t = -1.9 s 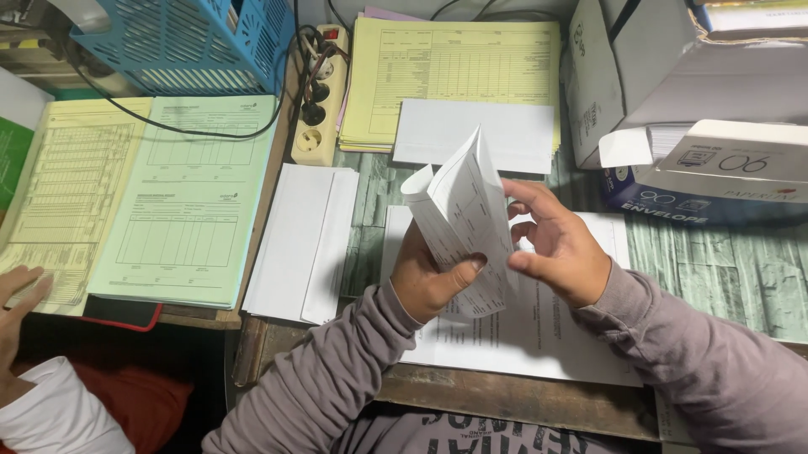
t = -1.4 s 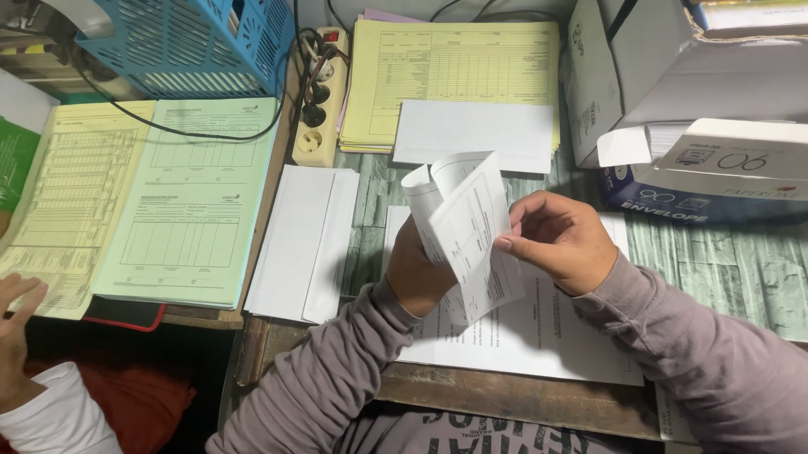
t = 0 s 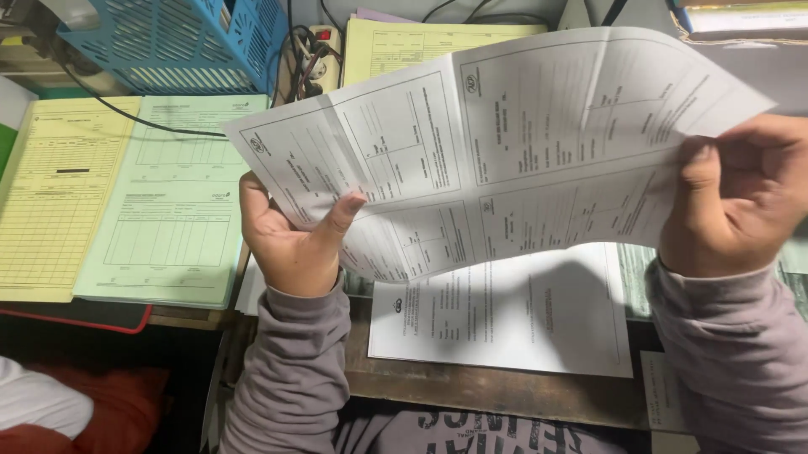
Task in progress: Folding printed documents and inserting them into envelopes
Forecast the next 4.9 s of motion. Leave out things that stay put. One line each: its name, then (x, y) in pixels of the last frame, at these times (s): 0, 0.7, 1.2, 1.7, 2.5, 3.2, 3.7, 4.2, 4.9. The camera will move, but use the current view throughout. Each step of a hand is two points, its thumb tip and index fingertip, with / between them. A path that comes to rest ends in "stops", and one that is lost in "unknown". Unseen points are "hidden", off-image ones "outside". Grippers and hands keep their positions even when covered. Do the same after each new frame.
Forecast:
white printed form sheet: (480, 170) (491, 281) stops
left hand: (356, 195)/(282, 144) (402, 263)/(374, 181) (435, 281)/(441, 223) (478, 351)/(504, 291) (477, 349)/(490, 291) (485, 357)/(509, 284) (489, 360)/(495, 293) (489, 340)/(473, 246) (456, 322)/(407, 231)
right hand: (702, 134)/(723, 138) (606, 286)/(626, 260) (602, 294)/(610, 268) (609, 280)/(623, 255) (585, 283)/(569, 268) (595, 288)/(609, 253) (488, 308)/(481, 243) (499, 316)/(510, 235) (563, 311)/(574, 233)

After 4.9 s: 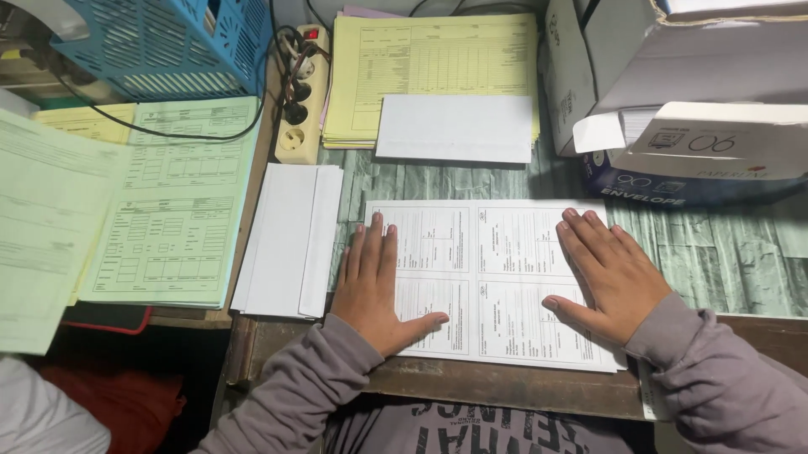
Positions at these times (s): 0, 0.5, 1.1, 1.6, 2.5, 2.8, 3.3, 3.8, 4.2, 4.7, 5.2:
left hand: (443, 316)/(392, 227) (439, 293)/(394, 221) (444, 296)/(413, 228) (448, 305)/(440, 248) (476, 342)/(470, 247) (489, 352)/(501, 252) (484, 354)/(471, 242) (482, 354)/(461, 239) (486, 329)/(465, 233) (456, 238)/(456, 207) (455, 233)/(455, 205)
right hand: (550, 303)/(560, 224) (574, 294)/(578, 220) (570, 287)/(569, 233) (523, 333)/(510, 256) (543, 336)/(536, 248) (541, 333)/(532, 242) (482, 290)/(494, 223) (512, 246)/(504, 203) (503, 162)/(497, 149) (514, 149)/(500, 134) (511, 146)/(492, 133)

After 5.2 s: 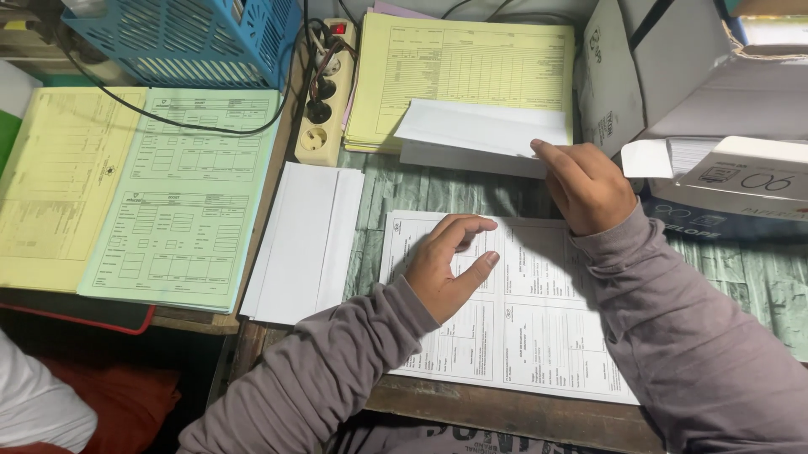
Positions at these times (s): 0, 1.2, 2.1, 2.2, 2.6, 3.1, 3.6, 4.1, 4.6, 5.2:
white envelope: (482, 129) (508, 176) (474, 186) (485, 181) (486, 173) (575, 114) (607, 124) (478, 194) (535, 238) (372, 194)
folded pale blue-green form: hidden hidden hidden (421, 175) (424, 153) (417, 165) (451, 198) (437, 277) (515, 336) (511, 210)
left hand: (494, 255)/(493, 225) (433, 211)/(413, 181) (468, 231)/(439, 228) (466, 233)/(429, 227) (451, 213)/(442, 215) (400, 198)/(377, 179) (421, 208)/(435, 199) (453, 216)/(448, 232) (463, 280)/(495, 256) (326, 257)/(324, 253)
right hand: (551, 165)/(534, 151) (545, 182)/(530, 169) (504, 222)/(516, 225) (510, 216)/(522, 220) (518, 202)/(521, 202) (605, 148)/(621, 134) (620, 155)/(636, 124) (509, 211)/(499, 203) (550, 210)/(528, 203) (573, 179)/(526, 175)

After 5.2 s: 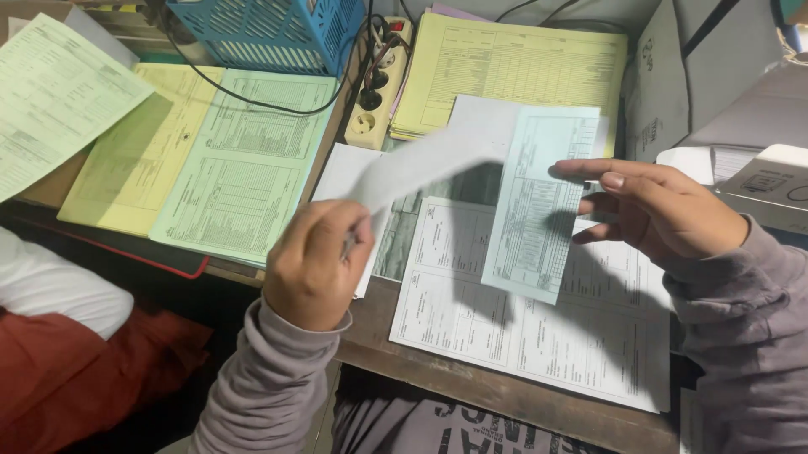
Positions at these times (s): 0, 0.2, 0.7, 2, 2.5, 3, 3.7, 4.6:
white printed form sheet: (524, 300) (524, 300) (524, 300) (516, 277) (517, 284) (509, 283) (517, 287) (526, 285)
white envelope: (410, 170) (352, 183) (348, 206) (342, 218) stops
folded pale blue-green form: (540, 202) (547, 194) (552, 212) hidden hidden (638, 274) (615, 238) (611, 243)
left hand: (364, 220)/(363, 214) (356, 235)/(372, 225) (403, 245)/(388, 225) (520, 372)/(559, 308) (524, 399)/(564, 314) (540, 395)/(577, 311) (551, 391)/(578, 308) (527, 384)/(537, 321)
right hand: (603, 175)/(558, 170) (612, 189)/(566, 166) (594, 213)/(568, 181) unknown

